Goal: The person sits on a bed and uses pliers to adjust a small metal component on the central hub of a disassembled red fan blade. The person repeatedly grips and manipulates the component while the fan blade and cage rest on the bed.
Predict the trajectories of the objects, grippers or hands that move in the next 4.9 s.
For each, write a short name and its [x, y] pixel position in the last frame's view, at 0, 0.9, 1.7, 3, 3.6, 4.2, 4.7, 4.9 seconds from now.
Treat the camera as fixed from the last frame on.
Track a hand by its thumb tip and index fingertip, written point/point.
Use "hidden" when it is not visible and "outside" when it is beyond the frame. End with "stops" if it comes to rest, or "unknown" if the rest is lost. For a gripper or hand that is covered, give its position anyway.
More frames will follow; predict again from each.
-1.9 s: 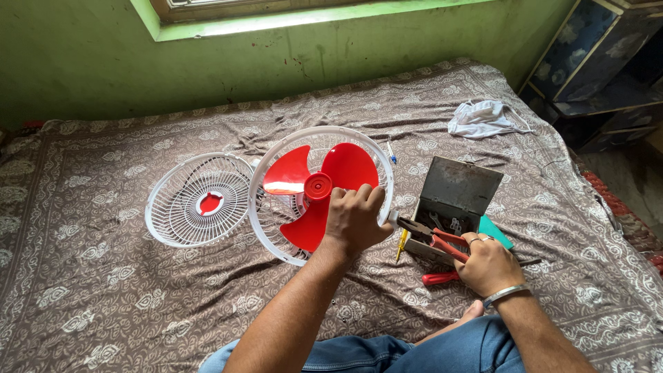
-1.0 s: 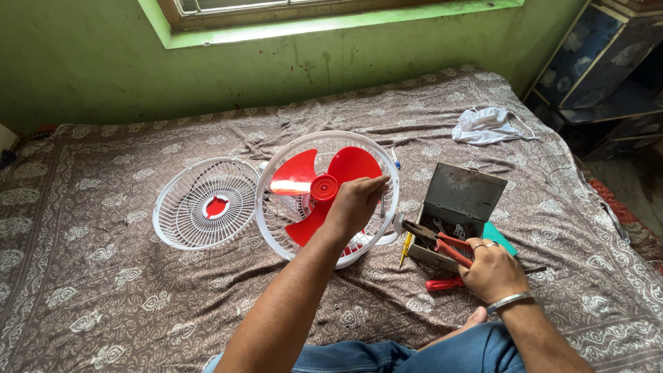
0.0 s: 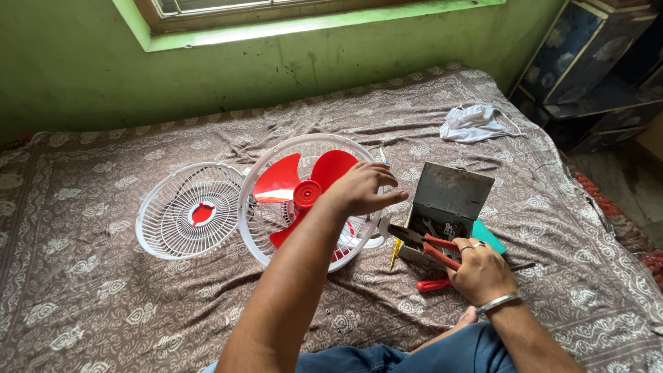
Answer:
red-handled pliers: [425, 242] [423, 245] [411, 255] [430, 239] stops
left hand: [407, 195]/[397, 187] [406, 187]/[388, 194] [414, 187]/[384, 197] [367, 186]/[363, 181] [380, 206]/[373, 184] stops
right hand: [449, 264]/[458, 239] [449, 267]/[455, 244] [436, 265]/[444, 254] [428, 254]/[426, 243] [427, 254]/[432, 241] [429, 257]/[435, 244] [438, 256]/[440, 239] [434, 248]/[437, 235]

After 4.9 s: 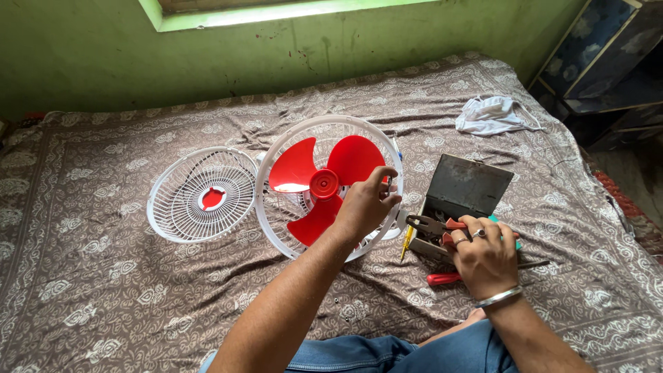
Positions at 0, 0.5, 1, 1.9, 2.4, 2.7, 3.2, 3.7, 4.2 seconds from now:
left hand: [399, 198]/[394, 175] [399, 197]/[397, 178] [400, 191]/[398, 178] [398, 182]/[396, 179] [383, 184]/[389, 178] [398, 192]/[389, 178] [373, 178]/[389, 184] [373, 185]/[388, 189] [381, 185]/[399, 186]
right hand: [450, 242]/[454, 229] [447, 237]/[459, 231] [447, 236]/[456, 232] [442, 240]/[452, 235] [438, 240]/[449, 236] [440, 242]/[448, 235] [438, 243]/[447, 237] [436, 242]/[446, 239] [444, 244]/[453, 232]

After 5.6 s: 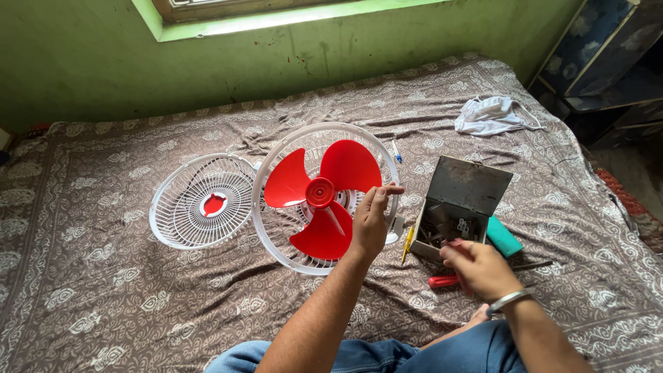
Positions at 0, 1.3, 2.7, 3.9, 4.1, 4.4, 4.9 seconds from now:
red-handled pliers: [449, 234] [479, 231] [437, 238] [437, 240] [437, 240] [435, 240] [429, 243]
left hand: [379, 190]/[400, 191] [377, 191]/[399, 193] [375, 192]/[398, 192] [377, 190]/[400, 190] [377, 192]/[402, 193] [380, 198]/[392, 201] [365, 211]/[375, 214]
right hand: [444, 252]/[445, 258] [467, 250]/[471, 214] [449, 253]/[462, 238] [444, 259]/[459, 232] [448, 254]/[458, 230] [443, 255]/[455, 236] [436, 255]/[447, 237]

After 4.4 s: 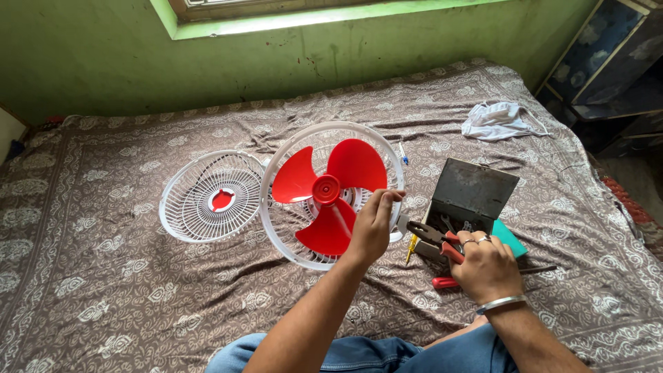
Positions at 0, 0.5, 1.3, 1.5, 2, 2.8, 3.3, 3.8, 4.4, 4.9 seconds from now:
red-handled pliers: [441, 239] [435, 243] [443, 232] [471, 225] [457, 234] [431, 186] [424, 193] stops
left hand: [388, 196]/[400, 200] [374, 207]/[383, 212] [385, 228]/[390, 226] [382, 210]/[385, 206] [384, 183]/[383, 192] [394, 191]/[389, 200] [400, 181]/[393, 196] [405, 186]/[397, 198] [379, 245]/[375, 251] [371, 236]/[372, 235]
right hand: [449, 254]/[461, 236] [442, 254]/[453, 237] [443, 239]/[453, 240] [460, 235]/[465, 237] [447, 245]/[448, 250] [402, 199]/[420, 199] [402, 203]/[417, 196] stops

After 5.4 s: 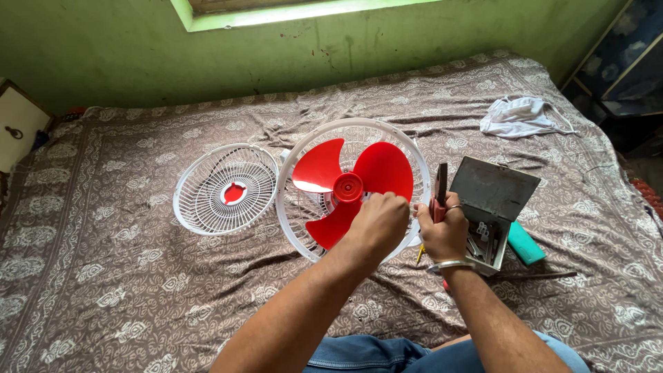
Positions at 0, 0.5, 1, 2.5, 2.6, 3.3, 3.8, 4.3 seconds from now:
left hand: [395, 217]/[393, 220] [412, 198]/[407, 186] [407, 217]/[407, 208] [410, 195]/[405, 198] [412, 194]/[411, 194] [422, 197]/[417, 195] [398, 255]/[393, 266] [395, 226]/[397, 212]

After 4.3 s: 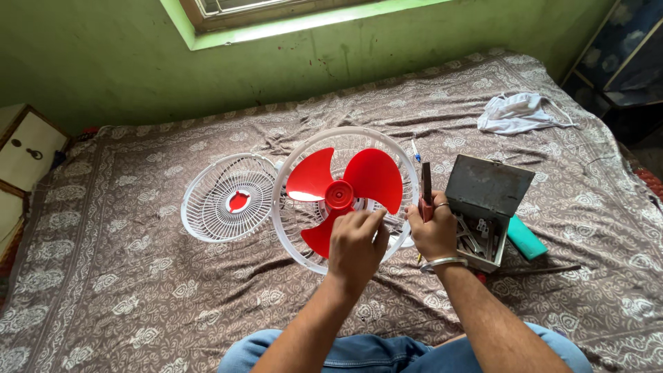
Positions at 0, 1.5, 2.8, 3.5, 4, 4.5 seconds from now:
red-handled pliers: [426, 195] [427, 194] [464, 203] [459, 245] [450, 252] [450, 251]
left hand: [383, 226]/[383, 212] [406, 195]/[402, 198] [382, 255]/[380, 251] stops
right hand: [411, 205]/[420, 198] [408, 200]/[420, 203] [449, 207]/[462, 207] [456, 261]/[444, 245] [467, 267]/[451, 241] [464, 264]/[460, 252]

